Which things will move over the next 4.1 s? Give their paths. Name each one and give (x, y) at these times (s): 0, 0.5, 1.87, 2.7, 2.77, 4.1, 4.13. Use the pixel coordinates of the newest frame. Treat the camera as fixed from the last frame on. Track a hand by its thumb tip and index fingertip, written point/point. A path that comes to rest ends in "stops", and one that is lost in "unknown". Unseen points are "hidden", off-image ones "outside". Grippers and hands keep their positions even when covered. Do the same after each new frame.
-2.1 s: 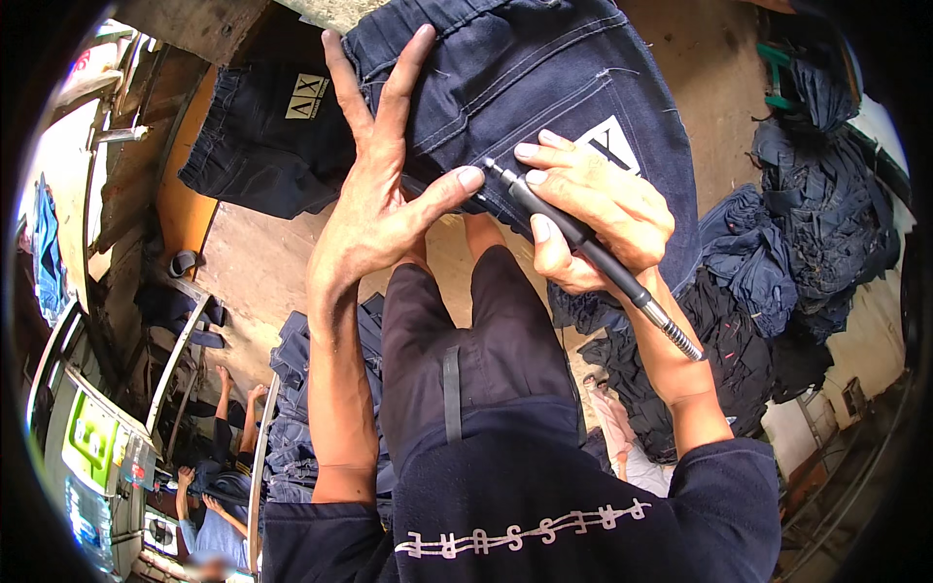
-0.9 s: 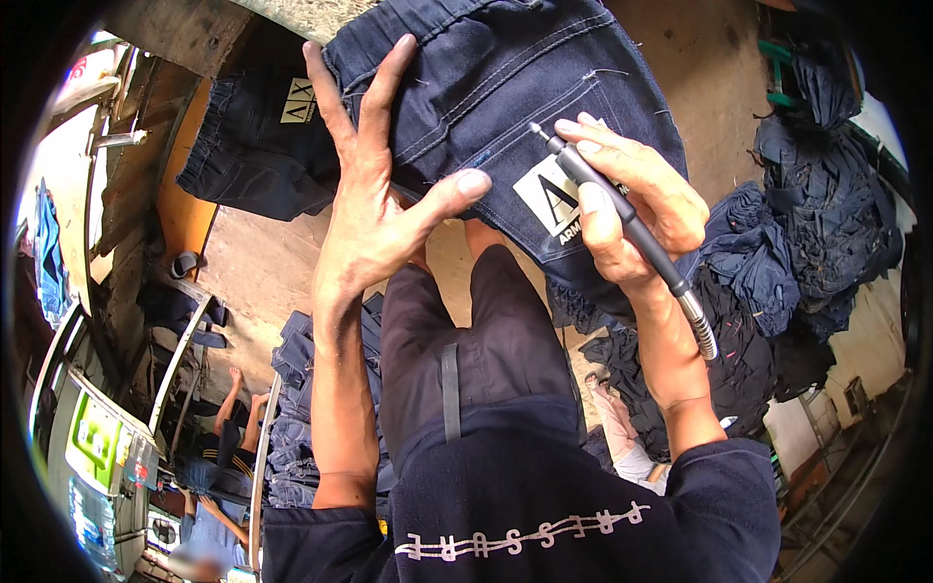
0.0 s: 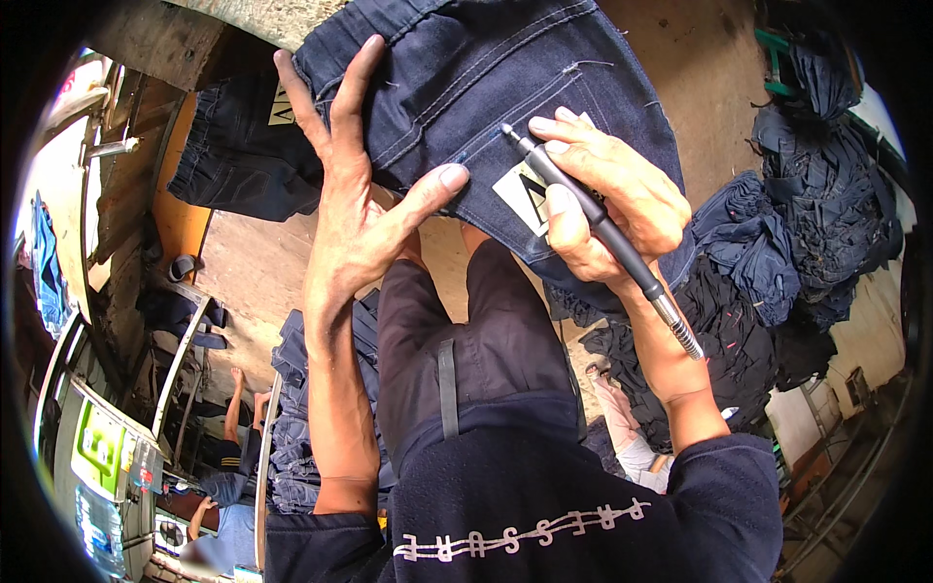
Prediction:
black pen-shaped rotary tool: (605, 229) (613, 220) (637, 197) (698, 298) (706, 297) (586, 300) (581, 298)
navy denim shorts with white logo patch: (503, 124) (500, 118) (494, 117) (576, 211) (599, 228) (566, 183) (566, 181)
left hand: (471, 185)/(378, 43) (470, 185)/(377, 45) (471, 181)/(375, 45) (380, 138)/(339, 132) (484, 178)/(443, 167) (480, 236)/(518, 127) (472, 226)/(509, 121)
right hand: (560, 184)/(556, 142) (579, 172)/(574, 132) (602, 153)/(605, 112) (692, 242)/(702, 236) (714, 255)/(722, 251) (550, 262)/(546, 233) (546, 262)/(539, 235)

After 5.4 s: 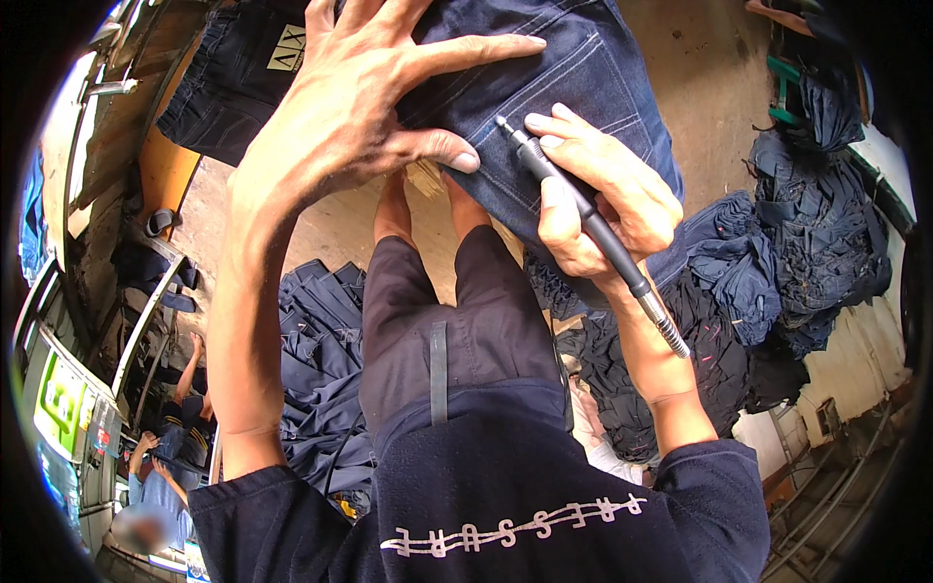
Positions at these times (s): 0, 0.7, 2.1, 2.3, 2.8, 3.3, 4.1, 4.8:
black pen-shaped rotary tool: (593, 224) (622, 198) (656, 173) (655, 172) (660, 166) (689, 173) (666, 287) (596, 370)
navy denim shorts with white logo patch: (539, 117) (524, 114) (510, 118) (510, 119) (511, 120) (519, 111) (579, 174) (409, 232)
left hand: (488, 165)/(526, 49) (514, 165)/(535, 29) (521, 157)/(534, 25) (516, 152)/(515, 26) (506, 153)/(510, 30) (488, 119)/(519, 2) (587, 84)/(555, 27) (436, 322)/(445, 313)
right hand: (558, 176)/(550, 136) (584, 152)/(577, 116) (618, 130)/(611, 89) (620, 122)/(613, 84) (626, 113)/(621, 78) (677, 134)/(673, 85) (679, 278)/(679, 266) (602, 329)/(612, 325)

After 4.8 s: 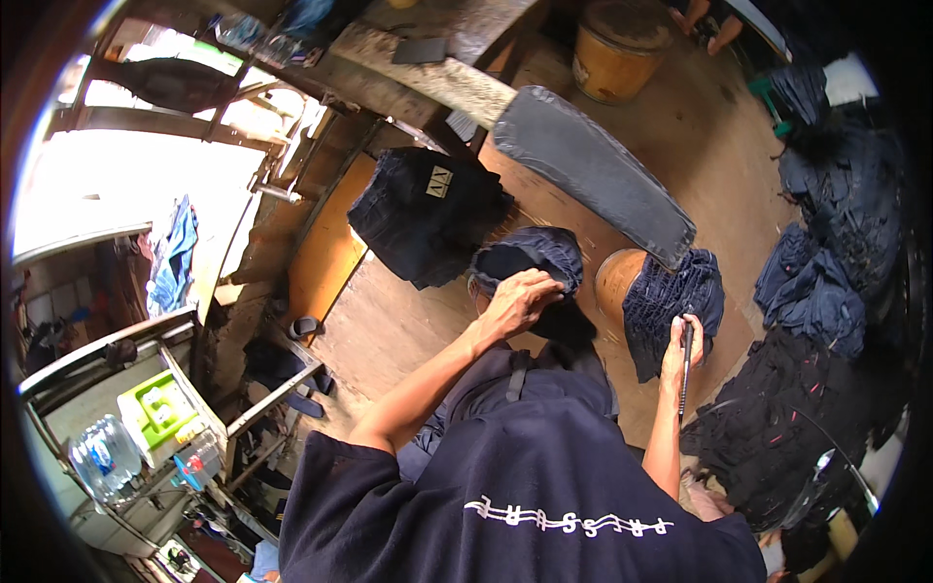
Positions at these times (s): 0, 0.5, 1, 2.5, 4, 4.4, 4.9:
black pen-shaped rotary tool: (687, 357) (649, 356) (681, 325) (651, 194) (719, 167) (698, 177) (651, 175)
navy denim shorts with white logo patch: (534, 274) (406, 184) stops
navy denim shorts with elastic waistband: (671, 303) (671, 303) (670, 302) (571, 164) (686, 209) (686, 209) (642, 196)
flat black rectangular pad: (420, 51) (420, 51) (420, 51) (430, 57) (657, 166) (583, 136) (581, 140)
left hand: (557, 298)/(561, 288) (369, 254)/(363, 234) (479, 285)/(479, 270) (437, 60)/(396, 47) (637, 194)/(618, 121) (570, 139)/(554, 113) (572, 136)/(555, 107)
right hand: (678, 319)/(685, 315) (643, 317)/(646, 313) (681, 301)/(700, 312) (623, 169)/(648, 162) (669, 152)/(687, 127) (656, 157)/(674, 139) (634, 158)/(639, 149)

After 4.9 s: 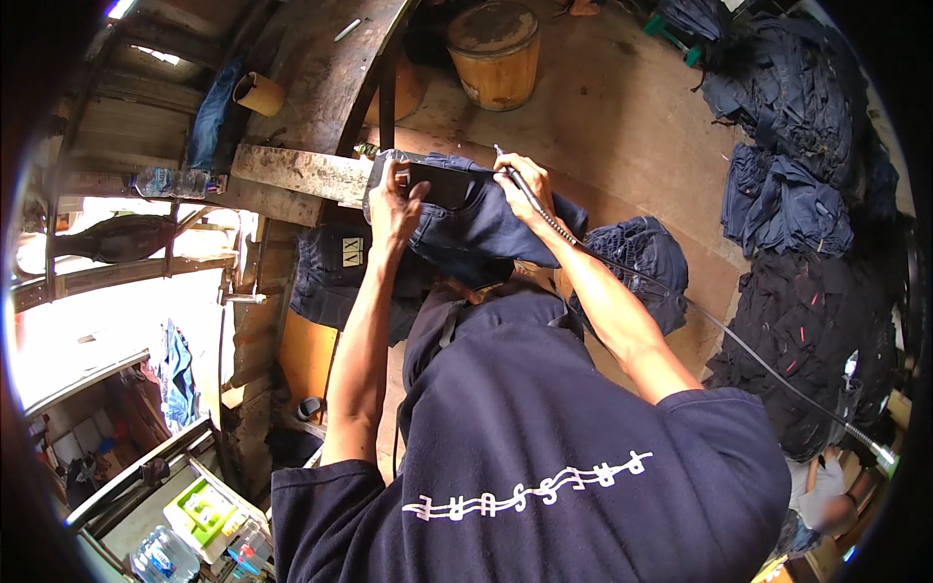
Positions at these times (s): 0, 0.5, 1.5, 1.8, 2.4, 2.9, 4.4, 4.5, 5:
black pen-shaped rotary tool: (522, 184) (521, 176) (497, 171) (506, 173) (480, 224) (475, 224) (496, 209) stops
navy denim shorts with elastic waistband: (484, 226) (490, 218) (460, 203) (455, 190) (451, 197) (435, 199) (463, 205) stops
flat black rectangular pad: (439, 185) (459, 175) (434, 178) (434, 179) (430, 182) (419, 181) (433, 182) stops
left hand: (430, 184)/(407, 164) (452, 167)/(443, 154) (440, 198)/(445, 157) (435, 199)/(439, 177) (444, 216)/(439, 175) (446, 201)/(447, 162) (453, 210)/(432, 175) stops
right hand: (499, 175)/(500, 166) (498, 166)/(503, 161) (481, 161)/(477, 156) (479, 157)/(479, 148) (473, 220)/(466, 203) (464, 218)/(462, 203) (487, 204)/(477, 188) stops

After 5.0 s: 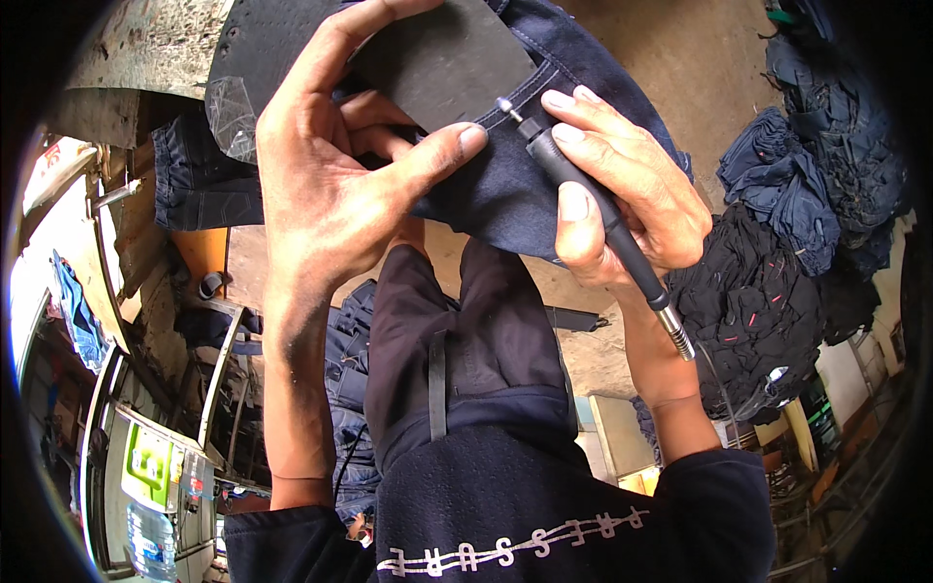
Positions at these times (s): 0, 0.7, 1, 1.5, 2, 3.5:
black pen-shaped rotary tool: (601, 214) (594, 215) (659, 184) (643, 195) (631, 194) (694, 204)
navy denim shorts with elastic waistband: (518, 168) (518, 168) (535, 163) (551, 144) (538, 150) (510, 127)
left hand: (478, 139)/(450, 16) (475, 129)/(459, 27) (447, 111)/(414, 29) (496, 123)/(452, 9) (486, 132)/(441, 19) unknown
right hand: (578, 178)/(567, 122) (574, 180)/(563, 124) (631, 149)/(627, 89) (609, 148)/(605, 98) (602, 150)/(597, 101) (635, 145)/(689, 130)

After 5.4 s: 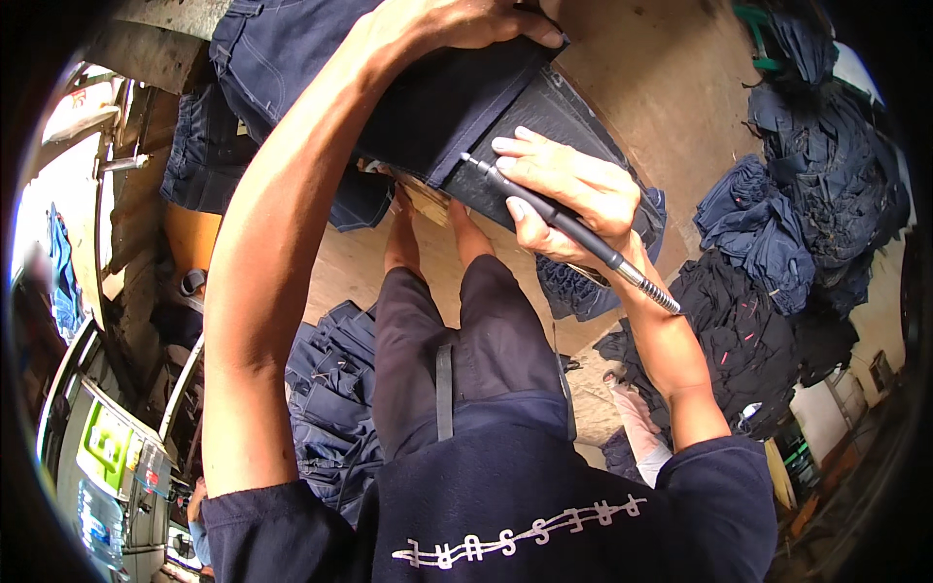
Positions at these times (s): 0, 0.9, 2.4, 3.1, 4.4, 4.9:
black pen-shaped rotary tool: (566, 226) (559, 205) (620, 179) (550, 229) (557, 223) (567, 215)
navy denim shorts with elastic waistband: (408, 95) (405, 89) (411, 70) (393, 87) (392, 95) (391, 95)
left hand: (549, 34)/(541, 17) (547, 23)/(542, 8) (406, 38)/(337, 18) (419, 162)/(404, 151) stops
right hand: (514, 191)/(509, 162) (509, 172)/(503, 148) (577, 143)/(579, 108) (512, 193)/(507, 171) (522, 184)/(520, 158) (530, 177)/(532, 146)

